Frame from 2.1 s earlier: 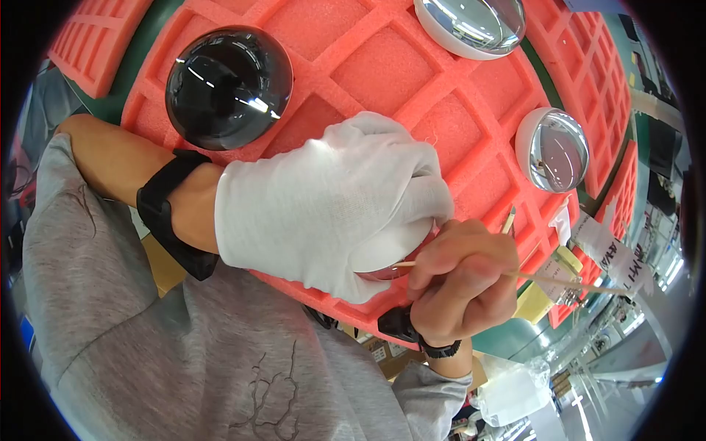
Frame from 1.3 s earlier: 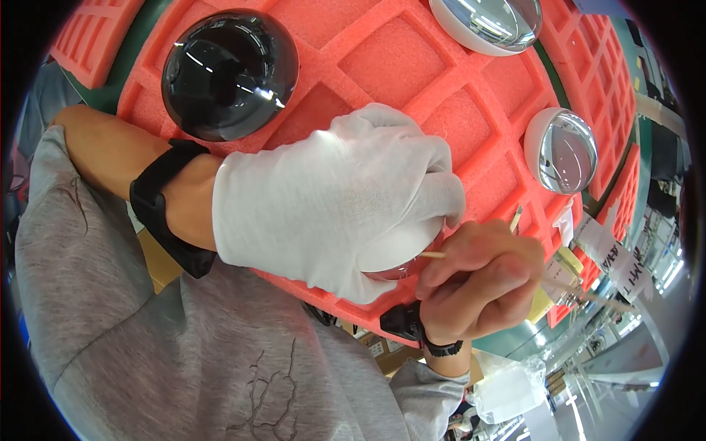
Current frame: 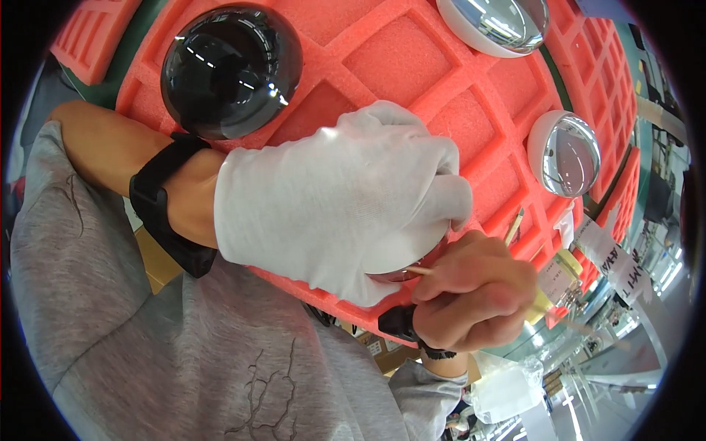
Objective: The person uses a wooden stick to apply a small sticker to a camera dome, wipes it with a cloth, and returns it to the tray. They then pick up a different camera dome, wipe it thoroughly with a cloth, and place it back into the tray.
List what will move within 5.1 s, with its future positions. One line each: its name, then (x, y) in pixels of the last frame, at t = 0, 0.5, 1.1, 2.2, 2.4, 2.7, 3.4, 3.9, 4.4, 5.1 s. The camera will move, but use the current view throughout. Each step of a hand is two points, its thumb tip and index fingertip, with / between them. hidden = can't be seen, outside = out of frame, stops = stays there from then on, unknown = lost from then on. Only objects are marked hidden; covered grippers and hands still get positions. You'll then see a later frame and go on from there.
glass dome with white rim: (406, 248) (409, 246) (406, 246) (405, 247) (401, 244) (405, 243) (404, 243) (412, 242) (431, 250) (467, 225)
thin wooden swab stick: (516, 300) (515, 295) (526, 275) (493, 308) (521, 294) (498, 309) (495, 310) (509, 304) (527, 300) (562, 268)
left hand: (398, 260)/(413, 224) (400, 261)/(412, 224) (398, 259)/(403, 221) (396, 258)/(410, 223) (394, 256)/(406, 220) (393, 257)/(408, 221) (392, 248)/(417, 215) (383, 243)/(419, 218) (401, 259)/(442, 227) (449, 273)/(461, 207)
right hand: (507, 305)/(451, 270) (521, 294)/(459, 268) (531, 263)/(470, 250) (486, 302)/(442, 267) (513, 304)/(454, 268) (511, 294)/(455, 264) (485, 306)/(440, 266) (469, 308)/(435, 276) (516, 295)/(472, 274) (582, 270)/(542, 261)

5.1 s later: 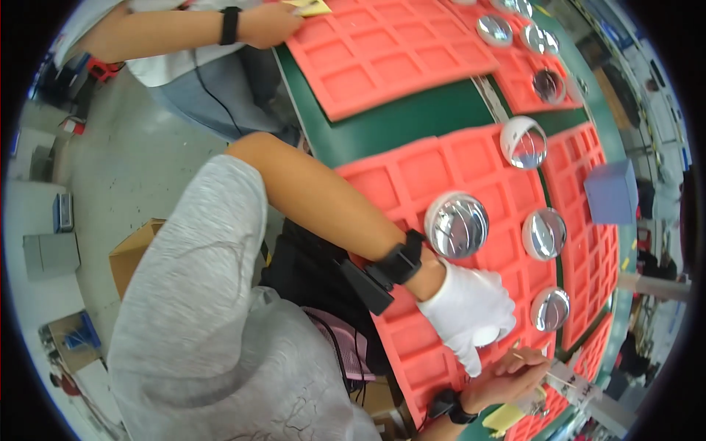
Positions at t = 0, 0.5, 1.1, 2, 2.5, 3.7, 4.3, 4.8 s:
glass dome with white rim: (485, 336) (487, 323) (471, 319) (476, 309) (458, 313) (467, 341) (459, 336) (451, 340)
thin wooden swab stick: (536, 367) (549, 369) (531, 349) (536, 340) (529, 346) (559, 331) (538, 362) (531, 368)
left hand: (468, 363)/(483, 326) (476, 348)/(488, 330) (469, 344)/(483, 324) (462, 337)/(480, 318) (435, 335)/(485, 314) (451, 360)/(480, 338) (447, 352)/(483, 337) (446, 341)/(481, 334)
right hand: (549, 368)/(524, 364) (547, 356)/(523, 355) (532, 336)/(522, 319) (529, 320)/(517, 308) (519, 329)/(501, 331) (551, 333)/(553, 317) (570, 378)/(531, 371) (572, 380)/(524, 374)

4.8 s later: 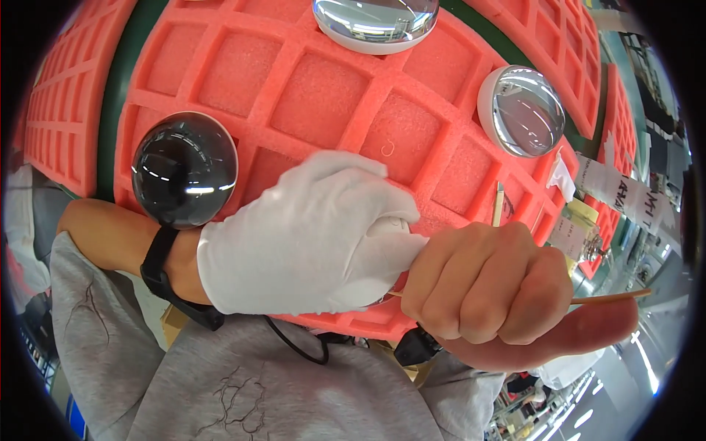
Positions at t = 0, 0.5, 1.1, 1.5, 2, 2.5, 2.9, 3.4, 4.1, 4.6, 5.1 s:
glass dome with white rim: (370, 276) (370, 281) (379, 274) (374, 281) (388, 273) (384, 277) (383, 276) (385, 275) (391, 278) (384, 282) (390, 278)
thin wooden swab stick: (529, 300) (510, 321) (506, 253) (527, 307) (514, 245) (511, 328) (516, 299) (519, 264) (511, 317) (513, 319) (517, 292)
left hand: (372, 271)/(414, 238) (368, 256)/(406, 225) (360, 242)/(397, 219) (360, 243)/(390, 219) (361, 254)/(389, 225) (376, 256)/(390, 227) (374, 252)/(391, 229) (368, 255)/(388, 224) (370, 257)/(385, 231) (365, 256)/(382, 225) (363, 250)/(382, 226)
right hand: (628, 312)/(514, 320) (613, 319)/(500, 333) (613, 233)/(520, 286) (624, 319)/(506, 329) (615, 223)/(521, 281) (603, 367)/(473, 350) unknown

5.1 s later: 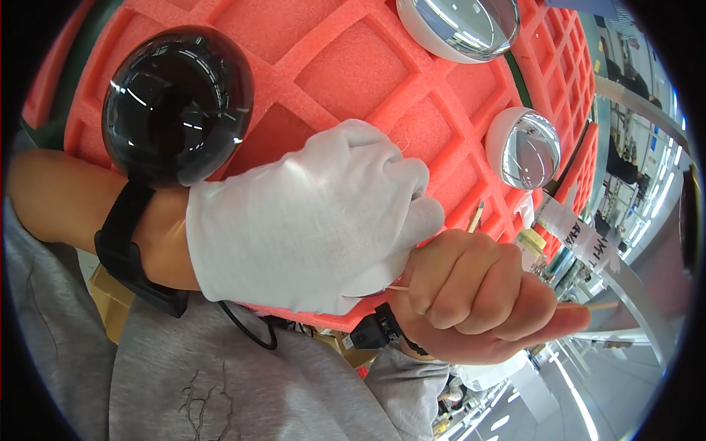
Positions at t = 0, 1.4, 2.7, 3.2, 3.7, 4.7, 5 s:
glass dome with white rim: (375, 273) (382, 272) (378, 251) (359, 246) (348, 239) (377, 234) (370, 231)
thin wooden swab stick: (507, 302) (502, 302) (491, 308) (500, 311) (484, 278) (511, 241) (508, 245)
left hand: (346, 240)/(377, 221) (361, 242)/(380, 222) (361, 257)/(361, 225) (354, 258)/(382, 222) (358, 264)/(385, 214) (371, 259)/(429, 207) (366, 254)/(428, 203)
right hand: (587, 315)/(500, 327) (585, 314)/(499, 320) (573, 354)/(481, 332) (595, 332)/(478, 323) (578, 243)/(505, 277) (587, 238)/(515, 259) (583, 233)/(507, 263)

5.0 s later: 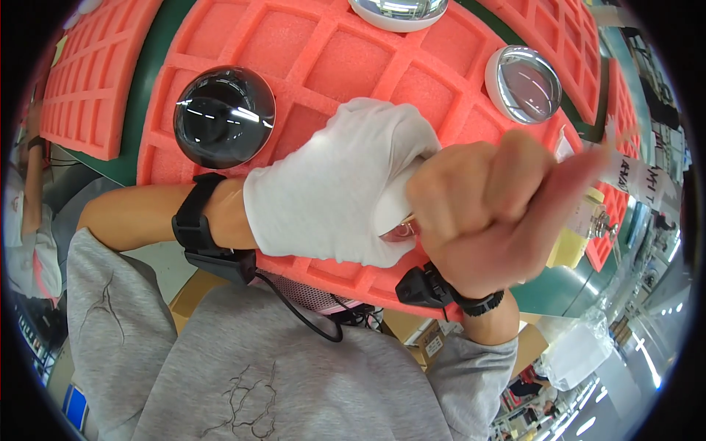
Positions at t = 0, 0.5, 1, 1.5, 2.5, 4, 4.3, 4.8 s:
glass dome with white rim: (395, 205) (419, 211) (435, 210) (431, 214) (416, 212) (416, 212) (417, 208) (409, 208)
thin wooden swab stick: (513, 179) (527, 177) (516, 182) (527, 183) (513, 193) (524, 203) (518, 177) (516, 183)
left hand: (402, 231)/(435, 166) (410, 227)/(429, 176) (415, 221)/(398, 183) (412, 227)/(393, 189) (400, 234)/(397, 197) (399, 238)/(407, 196) (394, 236)/(402, 193) (405, 236)/(436, 182)
right hand: (594, 143)/(516, 196) (611, 157)/(529, 207) (617, 157)/(535, 210) (604, 152)/(537, 203) (617, 204)/(519, 237) (611, 184)/(522, 229) (593, 152)/(527, 199) (597, 159)/(526, 210)

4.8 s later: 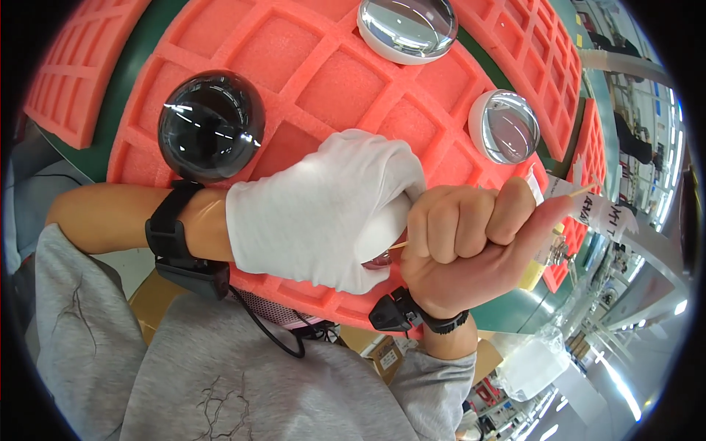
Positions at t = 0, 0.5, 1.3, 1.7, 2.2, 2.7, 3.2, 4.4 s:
glass dome with white rim: (383, 232) (381, 227) (370, 240) (350, 226) (347, 229) (348, 234) (354, 232) (352, 228)
thin wooden swab stick: (491, 218) (492, 212) (494, 269) (354, 304) (359, 299) (359, 279) (361, 273) (363, 274)
left hand: (376, 258)/(413, 209) (377, 257)/(419, 200) (354, 263)/(404, 213) (332, 257)/(400, 208) (356, 258)/(391, 211) (360, 255)/(390, 215) (367, 252)/(401, 215) (361, 251)/(400, 210)
right hand: (569, 202)/(497, 243) (566, 192)/(494, 236) (493, 279)/(456, 278) (353, 302)/(353, 288) (357, 298)/(372, 272) (375, 298)/(374, 273) stops

